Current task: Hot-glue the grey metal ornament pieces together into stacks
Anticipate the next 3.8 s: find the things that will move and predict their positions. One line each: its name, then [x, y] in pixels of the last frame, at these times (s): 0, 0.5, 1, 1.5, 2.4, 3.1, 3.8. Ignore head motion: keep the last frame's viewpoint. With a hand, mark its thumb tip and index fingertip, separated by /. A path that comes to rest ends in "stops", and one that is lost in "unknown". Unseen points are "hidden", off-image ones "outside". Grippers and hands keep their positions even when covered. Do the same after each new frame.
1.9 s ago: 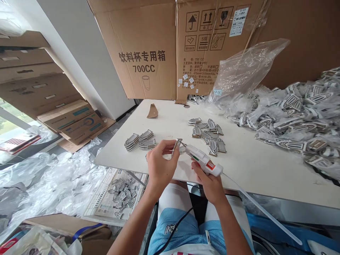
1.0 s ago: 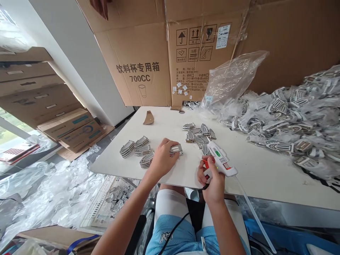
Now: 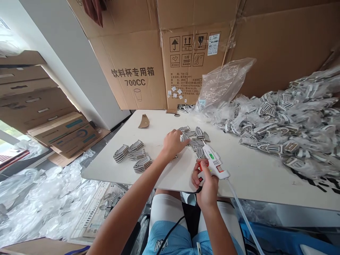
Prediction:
white hot glue gun: [214, 161] [212, 160] [212, 160] [213, 161] [205, 163] [188, 174] [190, 174]
grey metal ornament piece: [184, 137] [185, 139] [185, 141] [185, 143] [167, 155] [161, 157] [161, 158]
left hand: [189, 140]/[183, 136] [187, 141]/[183, 139] [185, 147]/[185, 136] [184, 150]/[183, 143] [175, 157]/[172, 152] [165, 161]/[162, 160] [164, 163]/[164, 160]
right hand: [202, 161]/[199, 163] [201, 160]/[198, 163] [201, 160]/[198, 163] [201, 161]/[198, 163] [193, 165]/[190, 167] [177, 178]/[179, 179] [177, 176]/[179, 179]

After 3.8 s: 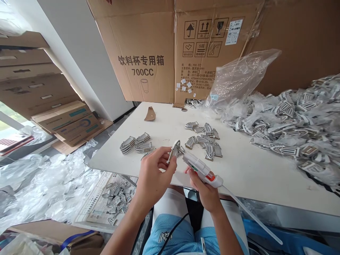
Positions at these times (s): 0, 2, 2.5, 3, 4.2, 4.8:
white hot glue gun: [202, 169] [203, 169] [201, 168] [199, 166] [222, 156] [223, 156]
grey metal ornament piece: [174, 151] [174, 158] [172, 158] [170, 152] [178, 148] [178, 152]
left hand: [177, 157]/[176, 154] [177, 154]/[173, 146] [175, 154]/[172, 146] [171, 150]/[169, 143] [181, 151]/[183, 145] [194, 144]/[190, 140]

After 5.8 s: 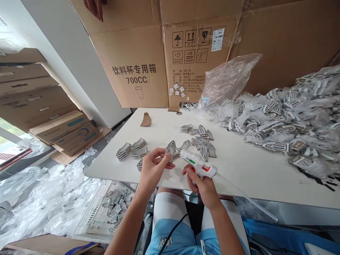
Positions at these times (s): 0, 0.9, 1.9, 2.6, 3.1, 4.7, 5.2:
white hot glue gun: [198, 164] [193, 166] [201, 168] [195, 169] [195, 169] [191, 167] [204, 162]
grey metal ornament piece: [171, 151] [167, 154] [161, 147] [166, 155] [166, 159] [164, 152] [154, 145]
left hand: [173, 152]/[171, 154] [170, 155]/[167, 156] [166, 152]/[162, 150] [169, 153]/[165, 153] [169, 155]/[165, 156] [166, 152]/[162, 153] [158, 145]/[157, 141]
right hand: [187, 168]/[184, 175] [184, 168]/[183, 175] [188, 173]/[184, 172] [184, 174]/[183, 178] [184, 173]/[186, 181] [183, 172]/[187, 173] [193, 166]/[192, 163]

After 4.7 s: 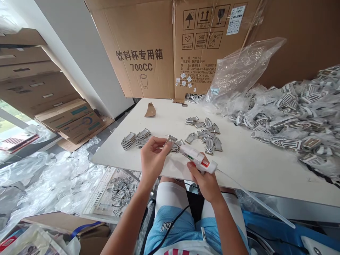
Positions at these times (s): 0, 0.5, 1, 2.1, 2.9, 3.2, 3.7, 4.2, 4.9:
white hot glue gun: [198, 159] [212, 153] [217, 150] [208, 154] [203, 157] [203, 157] [203, 157] [201, 156] [211, 156]
grey metal ornament piece: [171, 142] [160, 135] [167, 138] hidden hidden hidden hidden hidden hidden
grey metal ornament piece: [190, 138] [190, 138] [190, 138] [168, 134] [177, 144] [176, 143] [176, 143] [175, 142] [172, 139]
left hand: [172, 142]/[168, 143] [164, 135]/[163, 131] [167, 138]/[169, 138] [174, 138]/[169, 139] [180, 148]/[178, 147] [177, 148]/[177, 147] [178, 148]/[176, 148] [174, 148]/[176, 148] [176, 144]/[172, 141]
right hand: [189, 163]/[192, 164] [200, 157]/[198, 155] [206, 152]/[204, 152] [197, 157]/[195, 163] [191, 159]/[189, 166] [190, 159]/[188, 165] [192, 158]/[189, 165] [190, 158]/[192, 162] [198, 160]/[194, 158]

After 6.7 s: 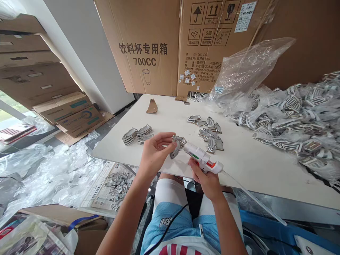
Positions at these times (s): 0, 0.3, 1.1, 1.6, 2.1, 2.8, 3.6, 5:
white hot glue gun: [203, 158] [203, 158] [201, 156] [215, 153] [217, 151] [220, 150] [231, 148] [233, 152]
grey metal ornament piece: [176, 146] [176, 146] [176, 142] [168, 137] [167, 133] stops
grey metal ornament piece: [194, 118] [194, 118] [194, 118] [194, 118] [194, 118] [194, 118] [195, 116] [190, 160]
left hand: [179, 143]/[176, 136] [180, 143]/[176, 136] [176, 144]/[174, 138] [168, 137]/[167, 129] [172, 131]/[174, 130] [174, 128]/[174, 127] [194, 125]/[200, 118] [184, 168]/[191, 151]
right hand: [191, 161]/[188, 166] [191, 160]/[189, 167] [190, 159]/[189, 166] [199, 156]/[196, 158] [204, 152]/[201, 159] [206, 150]/[204, 156] [217, 144]/[214, 151] [216, 149]/[215, 153]

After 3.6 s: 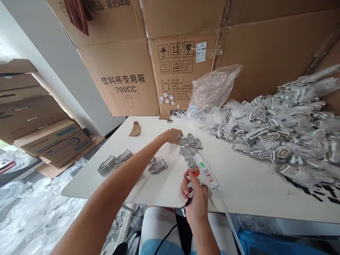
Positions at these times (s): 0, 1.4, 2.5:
white hot glue gun: [205, 172] [206, 177] [192, 179]
grey metal ornament piece: [177, 136] [167, 190] [140, 178]
grey metal ornament piece: hidden [168, 192] [157, 197]
left hand: [177, 145]/[182, 137] [162, 200]/[170, 178] [147, 176]/[149, 180]
right hand: [190, 170]/[190, 177] [190, 176]/[191, 179] [178, 182]/[180, 187]

